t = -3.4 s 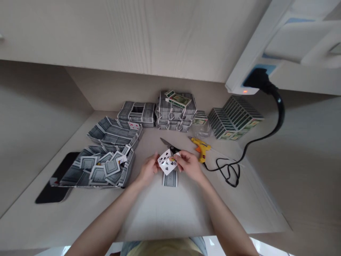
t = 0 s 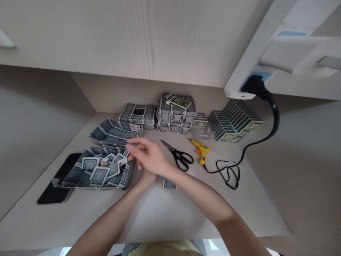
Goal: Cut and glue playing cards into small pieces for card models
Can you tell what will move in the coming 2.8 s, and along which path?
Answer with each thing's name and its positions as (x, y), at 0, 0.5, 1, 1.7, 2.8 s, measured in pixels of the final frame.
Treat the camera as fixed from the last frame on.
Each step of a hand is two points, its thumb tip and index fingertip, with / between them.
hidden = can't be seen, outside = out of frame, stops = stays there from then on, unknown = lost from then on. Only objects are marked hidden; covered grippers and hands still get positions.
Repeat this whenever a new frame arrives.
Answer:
green playing card box: (200, 116) (201, 117) (192, 127) (171, 150) (164, 156)
right hand: (132, 146)/(130, 142) (206, 122)/(204, 119) unknown

